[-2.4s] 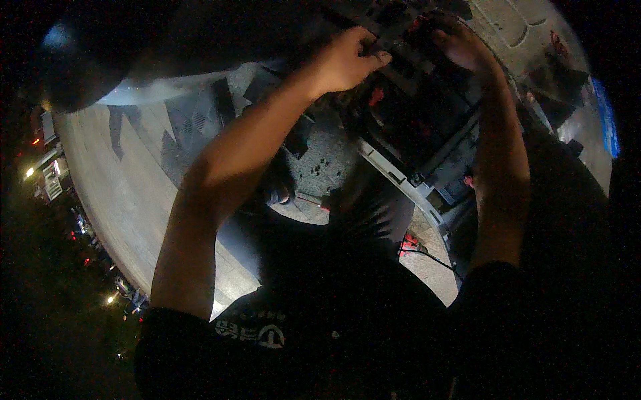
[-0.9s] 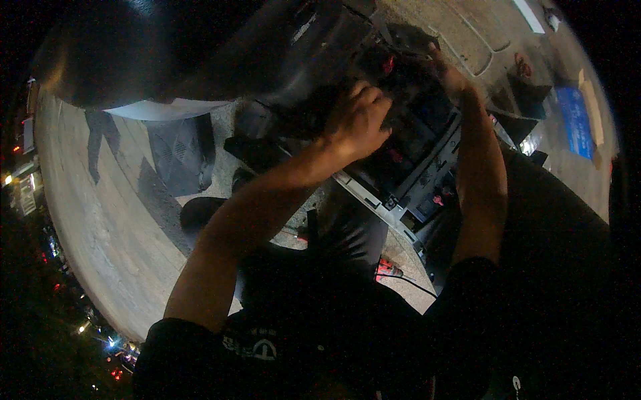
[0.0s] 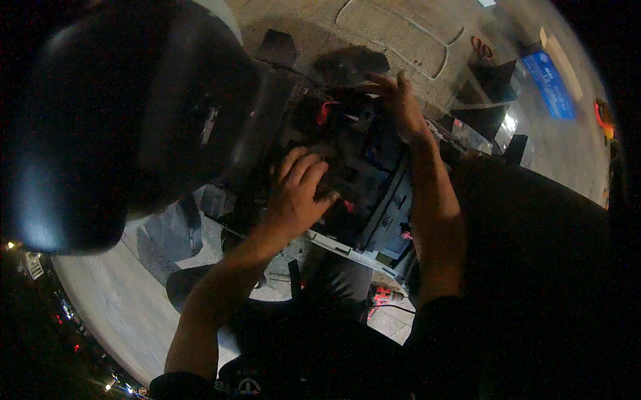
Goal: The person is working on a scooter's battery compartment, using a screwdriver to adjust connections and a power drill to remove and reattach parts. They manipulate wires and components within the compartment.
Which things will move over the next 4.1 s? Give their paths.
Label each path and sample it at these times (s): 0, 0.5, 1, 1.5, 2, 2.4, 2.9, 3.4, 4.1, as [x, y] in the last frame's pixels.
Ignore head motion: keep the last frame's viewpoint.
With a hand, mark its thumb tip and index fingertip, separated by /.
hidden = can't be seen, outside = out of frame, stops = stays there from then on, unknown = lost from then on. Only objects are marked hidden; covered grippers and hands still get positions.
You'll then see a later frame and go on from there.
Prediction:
dark metal battery hold-down bracket: [325, 165] [314, 173] [336, 163] [328, 168] [314, 157] [317, 153] [323, 154] [322, 159] [300, 153]
left hand: [331, 195]/[325, 163] [326, 228]/[308, 199] [347, 189]/[337, 177] [328, 205]/[328, 198] [306, 201]/[297, 181] [312, 195]/[309, 184] [314, 192]/[311, 188] [312, 202]/[311, 196] [293, 188]/[290, 176]
right hand: [401, 68]/[365, 75] [439, 148]/[435, 135] [388, 220]/[396, 178] [371, 218]/[375, 182] [351, 141]/[339, 123] [339, 128]/[323, 111] [382, 104]/[379, 96] [374, 121]/[372, 113] [368, 123]/[367, 116]

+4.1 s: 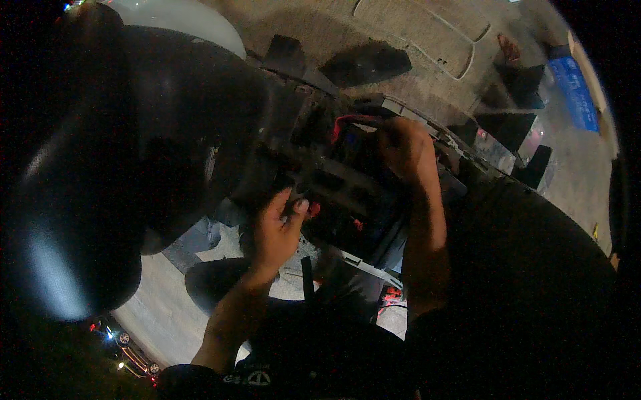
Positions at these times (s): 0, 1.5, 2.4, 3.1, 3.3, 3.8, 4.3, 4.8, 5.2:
dark metal battery hold-down bracket: [312, 168] [309, 148] [314, 151] [311, 156] [319, 160] [317, 156] [319, 154] [325, 146] [330, 148]
left hand: [304, 205]/[302, 191] [303, 192]/[297, 186] [310, 196]/[297, 184] [306, 198]/[297, 188] [314, 200]/[305, 192] [310, 197]/[296, 185] [312, 192]/[298, 186] [315, 195]/[301, 192] [318, 195]/[310, 186]
right hand: [385, 136]/[385, 127] [388, 126]/[387, 109] [362, 97]/[356, 80] [349, 96]/[344, 86] [361, 95]/[354, 83] [379, 81]/[360, 79] [373, 80]/[353, 82] [358, 110]/[351, 82] [363, 96]/[361, 73]

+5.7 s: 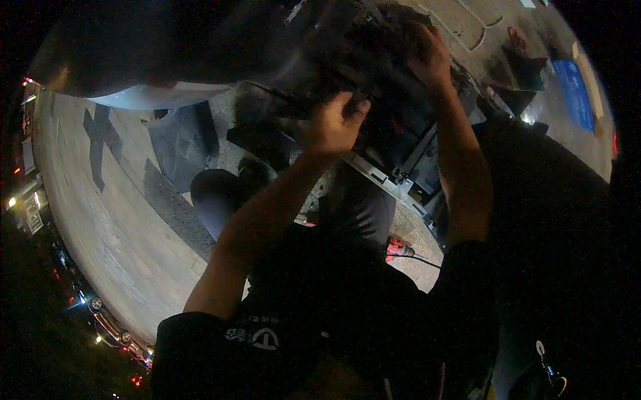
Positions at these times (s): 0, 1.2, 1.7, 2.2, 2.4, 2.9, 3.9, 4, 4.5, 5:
dark metal battery hold-down bracket: [369, 75] [366, 77] [359, 74] [358, 71] [356, 68] [364, 69] [356, 76] [355, 74] [354, 75] [355, 79]
red and black wire bundle: [403, 42] [400, 40] [389, 35] [391, 34] [391, 33] [398, 36] [387, 38] [387, 38] [383, 42] [382, 44]
left hand: [365, 104]/[358, 99] [358, 106]/[343, 101] [349, 99]/[334, 98] [347, 98]/[333, 96] [345, 97]/[331, 95] [350, 96]/[332, 86] [347, 88]/[345, 56] [348, 86]/[345, 56] [348, 86]/[342, 58] [352, 91]/[342, 60]
right hand: [412, 41]/[404, 21] [410, 47]/[400, 27] [408, 42]/[394, 26] [400, 39]/[394, 24] [396, 36]/[393, 22] [403, 43]/[398, 25] [392, 46]/[386, 34] [391, 46]/[387, 31] [387, 50]/[384, 45] [386, 52]/[388, 45]

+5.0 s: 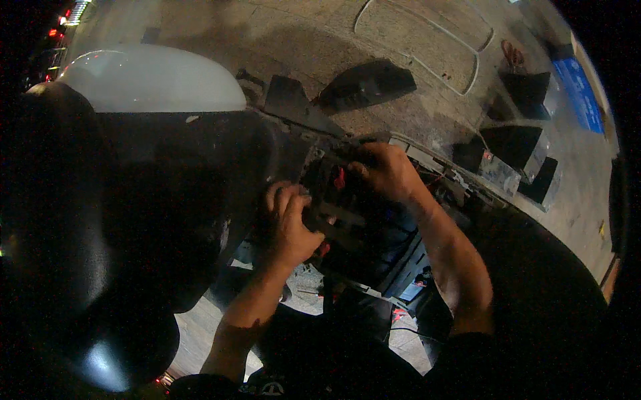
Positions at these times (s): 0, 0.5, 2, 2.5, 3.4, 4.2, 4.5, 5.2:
dark metal battery hold-down bracket: [324, 212] [322, 219] [323, 206] [323, 204] [324, 210] [323, 206] [323, 201] [322, 199]
red and black wire bundle: [351, 156] [353, 160] [356, 146] [353, 146] [360, 140] stops
left hand: [324, 221]/[307, 196] [313, 279]/[303, 267] [319, 256]/[306, 243] [319, 253]/[302, 239] [315, 253]/[304, 241] [303, 247]/[286, 237] [306, 246]/[289, 234] [307, 244]/[286, 231]
right hand: [356, 168]/[358, 154] [360, 172]/[360, 155] [362, 154]/[356, 134] [361, 156]/[348, 136] [370, 148]/[357, 136] [371, 145]/[360, 133] [368, 144]/[358, 132] [367, 140]/[356, 128]

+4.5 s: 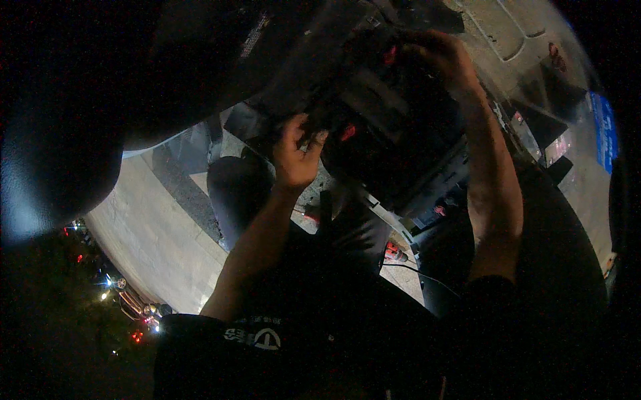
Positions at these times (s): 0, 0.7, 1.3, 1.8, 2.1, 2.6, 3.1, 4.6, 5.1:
dark metal battery hold-down bracket: [356, 88] [354, 87] [365, 96] [364, 101] [370, 98] [370, 96] [365, 99] [374, 98] [371, 98]
red and black wire bundle: [407, 42] [411, 42] [400, 45] [396, 48] [395, 50] [395, 51] [399, 52] [400, 53] [404, 48]
left hand: [323, 134]/[306, 115] [322, 134]/[303, 113] [376, 54]/[367, 30] [380, 44]/[371, 30] [385, 47]/[374, 31] [381, 53]/[367, 39] [380, 53]/[364, 39] [377, 57]/[364, 46] [382, 58]/[371, 46]
right hand: [417, 50]/[409, 36] [418, 44]/[408, 31] [404, 41]/[399, 36] [397, 52]/[396, 42] [398, 57]/[394, 49] [398, 55]/[398, 51] [404, 67]/[401, 58] [407, 65]/[411, 59] [410, 50]/[410, 37]

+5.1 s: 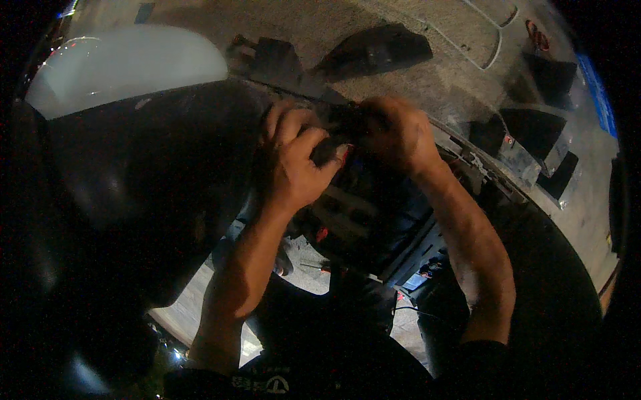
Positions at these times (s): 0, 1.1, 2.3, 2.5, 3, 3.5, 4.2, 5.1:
left hand: [338, 150]/[322, 142] [340, 148]/[321, 145] [341, 148]/[322, 143] [346, 148]/[327, 136] [343, 151]/[344, 121] [346, 147]/[343, 114] [349, 148]/[348, 117] [344, 145]/[344, 120]
right hand: [368, 123]/[365, 106] [368, 126]/[367, 115] [369, 129]/[366, 115] [378, 130]/[366, 111] [377, 129]/[374, 110] [369, 126]/[373, 115] [378, 128]/[380, 113] [376, 123]/[374, 109]

